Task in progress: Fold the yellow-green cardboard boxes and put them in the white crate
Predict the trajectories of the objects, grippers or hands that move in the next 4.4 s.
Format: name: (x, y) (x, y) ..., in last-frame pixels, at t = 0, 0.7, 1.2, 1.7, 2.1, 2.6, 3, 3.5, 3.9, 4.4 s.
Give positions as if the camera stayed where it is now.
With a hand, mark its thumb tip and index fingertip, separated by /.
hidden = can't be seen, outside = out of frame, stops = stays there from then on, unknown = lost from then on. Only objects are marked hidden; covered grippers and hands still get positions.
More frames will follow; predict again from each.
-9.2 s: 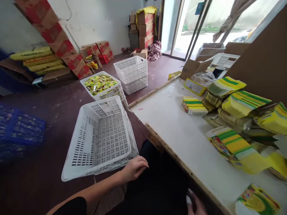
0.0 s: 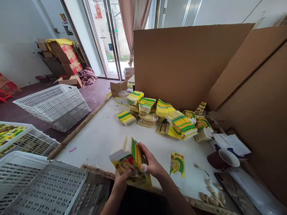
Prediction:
stack of flat yellow-green boxes: (130, 160) (128, 168) (123, 176) (125, 176) (128, 176) (128, 177) (129, 178) (126, 180) (132, 178) (125, 173)
single flat yellow-green box: (178, 165) (178, 165) (178, 165) (175, 168) (201, 177) (218, 181) (215, 182) (217, 187) (211, 176) (211, 176)
left hand: (129, 167)/(129, 156) (110, 168)/(121, 158) (109, 173)/(114, 162) unknown
right hand: (143, 167)/(135, 141) (140, 168)/(139, 165) (141, 170)/(141, 167) (175, 172)/(179, 160) (209, 183)/(202, 171) (226, 187)/(217, 175) (223, 189)/(215, 177) (231, 192)/(221, 180) (201, 175)/(198, 167) (141, 165)/(133, 164)

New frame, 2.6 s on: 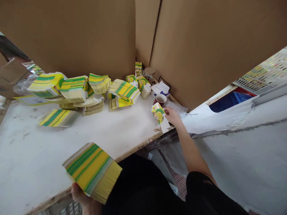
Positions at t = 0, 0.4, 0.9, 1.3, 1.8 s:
stack of flat yellow-green boxes: (92, 171) (94, 171) (97, 172) (102, 166) (84, 173)
single flat yellow-green box: (160, 116) (159, 118) (161, 119) (154, 117) (154, 117)
left hand: (73, 183)/(82, 163) (76, 181)/(85, 162) (75, 178)/(83, 163) (82, 174)/(87, 163) (58, 187)/(81, 161)
right hand: (165, 116)/(160, 112) (164, 118)/(159, 114) (167, 117)/(162, 114) (151, 120)/(148, 116) (95, 154)/(90, 158)

